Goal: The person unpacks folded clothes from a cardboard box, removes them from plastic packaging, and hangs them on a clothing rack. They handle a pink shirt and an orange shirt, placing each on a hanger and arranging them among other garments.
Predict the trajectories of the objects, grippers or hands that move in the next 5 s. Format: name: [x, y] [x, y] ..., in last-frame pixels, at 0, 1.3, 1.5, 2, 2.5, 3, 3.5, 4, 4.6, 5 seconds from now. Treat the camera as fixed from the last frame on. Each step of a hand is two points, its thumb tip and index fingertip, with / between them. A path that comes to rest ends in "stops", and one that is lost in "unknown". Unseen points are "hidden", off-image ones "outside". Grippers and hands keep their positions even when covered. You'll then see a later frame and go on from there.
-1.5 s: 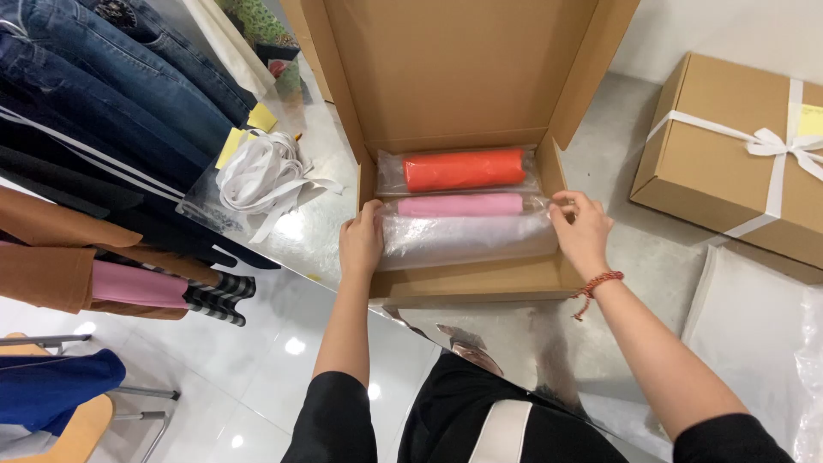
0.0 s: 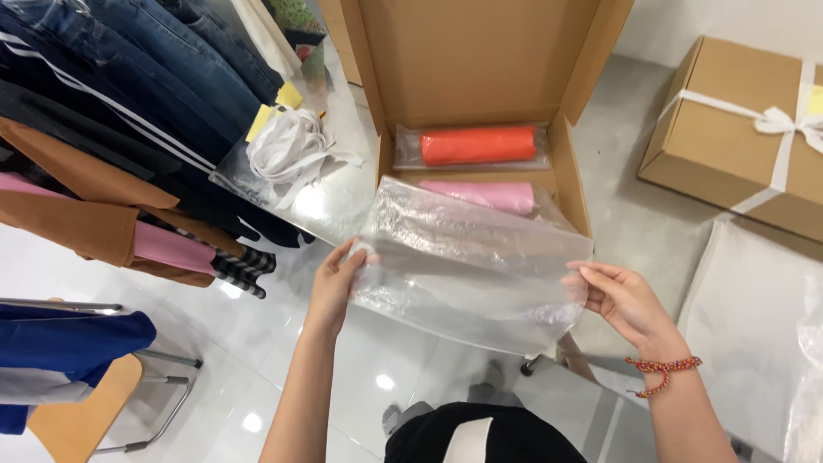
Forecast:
clear plastic zip bag: [471, 264] [423, 322] [423, 321] [440, 318] [433, 325] [424, 348] [433, 339] [398, 357] [400, 378] [455, 337]
left hand: [360, 253]/[357, 243] [487, 443]/[484, 462] [493, 441]/outside [418, 387]/[413, 406] [318, 354]/[314, 372] [437, 453]/[428, 430] [352, 364]/[354, 357] [327, 352]/[336, 365] [313, 340]/[323, 316] [283, 401]/[318, 386]
right hand: [585, 272]/[569, 264] [485, 440]/[481, 447] [490, 449]/[478, 456] [517, 451]/[506, 447] [525, 437]/[519, 448] [532, 448]/[519, 459] [542, 451]/[532, 458] [387, 446]/[402, 425] [396, 379]/[424, 370] [446, 259]/[466, 236]

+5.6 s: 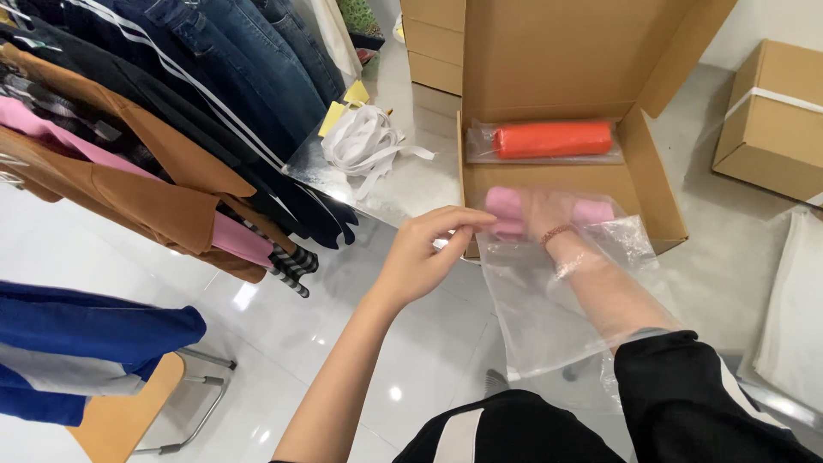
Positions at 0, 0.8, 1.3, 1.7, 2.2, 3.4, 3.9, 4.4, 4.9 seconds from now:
pink shirt: [548, 211] [569, 158] [584, 167] [610, 177] [701, 207] [372, 295] [176, 344] [129, 352] [96, 369]
clear plastic zip bag: [572, 283] [647, 227] [658, 237] [598, 214] [536, 181] [531, 171] stops
left hand: [466, 228]/[492, 221] [487, 142]/[472, 152] [492, 160]/[486, 167] [439, 146]/[437, 146] [397, 153]/[395, 156] [400, 259]/[381, 256] [167, 333]/[113, 319] [184, 321]/[210, 316] [183, 315]/[198, 312]
right hand: [500, 233]/[514, 203] [542, 202]/[529, 187] [567, 230]/[547, 207] [597, 216]/[591, 217] [675, 237]/[668, 229] [385, 285]/[382, 215] [271, 265]/[269, 247] [186, 290]/[201, 276] [138, 341]/[174, 308]

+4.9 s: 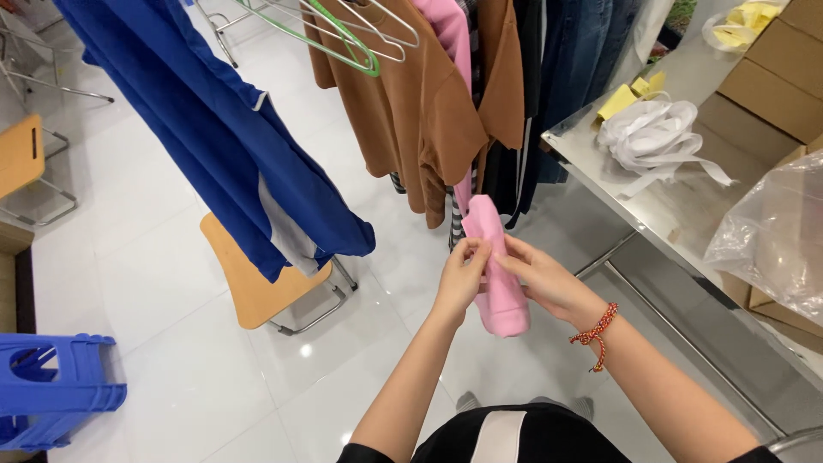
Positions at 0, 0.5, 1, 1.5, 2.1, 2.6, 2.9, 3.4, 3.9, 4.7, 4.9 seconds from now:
pink shirt: [496, 268] [515, 255] [490, 267] [487, 235] [453, 211] [407, 138] [389, 120] [378, 168] [400, 175] [453, 227] [447, 246]
white wire hanger: [383, 18] [383, 18] [383, 18] [383, 18] [383, 18] [383, 18] outside outside [409, 14] [553, 133] [585, 129]
left hand: [488, 243]/[491, 245] [503, 252]/[494, 233] [491, 267]/[506, 239] [455, 239]/[450, 232] [361, 187]/[373, 182] [337, 114]/[348, 101] [346, 102]/[345, 91] [356, 118]/[355, 106] [382, 133]/[383, 122] [442, 185]/[452, 174] [430, 201]/[445, 199]
right hand: [483, 253]/[490, 233] [531, 239]/[535, 220] [499, 249]/[495, 238] [525, 208]/[514, 196] [526, 159]/[508, 145] [432, 77]/[428, 70] [378, 20]/outside [369, 2]/[355, 2] [454, 57]/[458, 66] [640, 140]/[605, 151] [630, 118]/[613, 150]

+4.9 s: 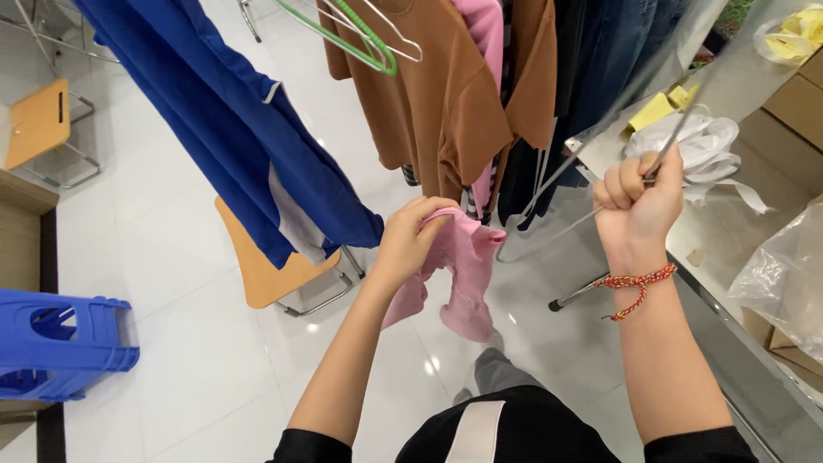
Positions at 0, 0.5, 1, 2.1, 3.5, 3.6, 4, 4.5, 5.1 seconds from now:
pink shirt: [457, 264] [446, 273] [454, 260] [514, 220] [393, 74] [392, 78] [391, 63] [408, 104] [408, 104]
white wire hanger: [617, 148] [558, 208] [541, 198] [512, 161] outside outside outside outside hidden
left hand: [442, 214]/[458, 214] [440, 230]/[449, 220] [399, 232]/[408, 223] [422, 189]/[426, 186] [348, 137]/[350, 122] [349, 141]/[352, 126] [371, 168]/[374, 152] [452, 229]/[462, 217] [678, 331]/[688, 330]
right hand: [670, 143]/[647, 178] [545, 161]/[542, 204] [581, 167]/[563, 199] [488, 161]/[491, 143] [394, 12]/[391, 1] [397, 21]/[396, 9] [441, 81]/[436, 75] [527, 220]/[522, 218] outside

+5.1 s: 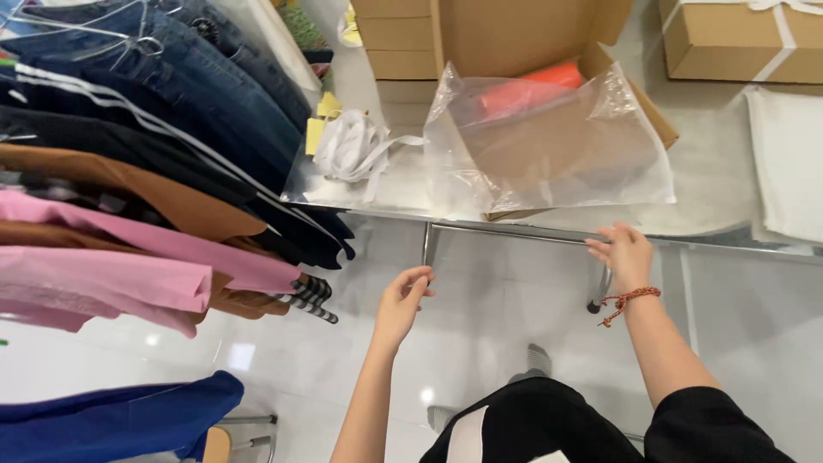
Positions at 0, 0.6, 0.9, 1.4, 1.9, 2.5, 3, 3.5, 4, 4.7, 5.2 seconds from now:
clear plastic zip bag: [547, 144] [541, 143] [558, 143] [558, 146] [587, 166] [592, 172] [585, 180] [585, 183] [590, 172] [579, 161] [579, 164]
left hand: [423, 281]/[431, 271] [573, 202]/[566, 208] [514, 200]/[513, 211] [449, 207]/[455, 210] [413, 245]/[416, 242] [466, 196]/[468, 202] [464, 197]/[466, 203] [459, 184]/[458, 185] [450, 155]/[456, 158] [443, 105]/[454, 110] [450, 182]/[447, 192]
right hand: [613, 229]/[613, 224] [674, 177]/[662, 181] [685, 180]/[678, 188] [681, 157]/[668, 159] [735, 166]/[727, 168] [714, 151]/[706, 156] [698, 154]/[691, 162] [692, 144]/[692, 139] [705, 130]/[694, 144] [701, 111]/[689, 128] [695, 113]/[680, 126]

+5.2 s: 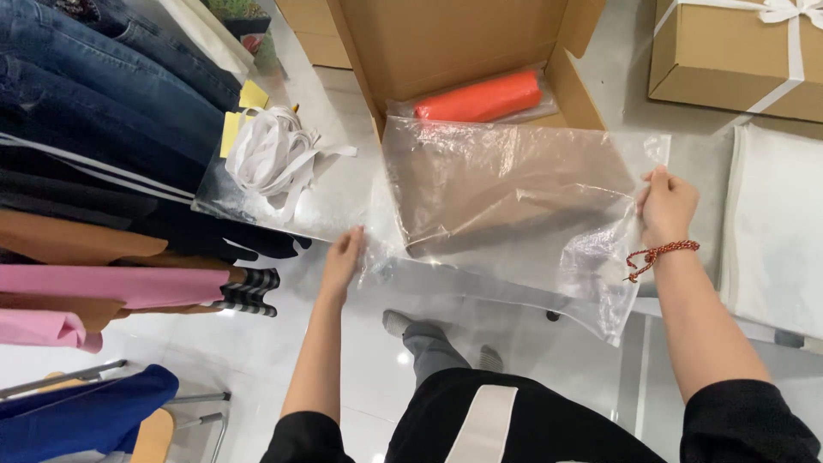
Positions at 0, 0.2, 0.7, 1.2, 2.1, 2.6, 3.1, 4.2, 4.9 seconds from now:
clear plastic zip bag: [514, 216] [516, 220] [479, 217] [492, 242] [499, 242] [496, 245] [488, 249] [452, 227] [499, 239]
left hand: [359, 228]/[365, 229] [380, 270]/[384, 280] [370, 279]/[399, 267] [536, 369]/[533, 362] [556, 366]/[555, 391] [450, 370]/[455, 388] [409, 321]/[424, 291] [363, 299]/[363, 289] [303, 261]/[316, 248]
right hand: [662, 167]/[641, 180] [667, 174]/[648, 187] [626, 232]/[613, 228] [608, 270]/[593, 284] [566, 364]/[565, 390] [646, 269]/[638, 284] [631, 282]/[627, 295] [538, 179]/[538, 172] [678, 135]/[679, 116]

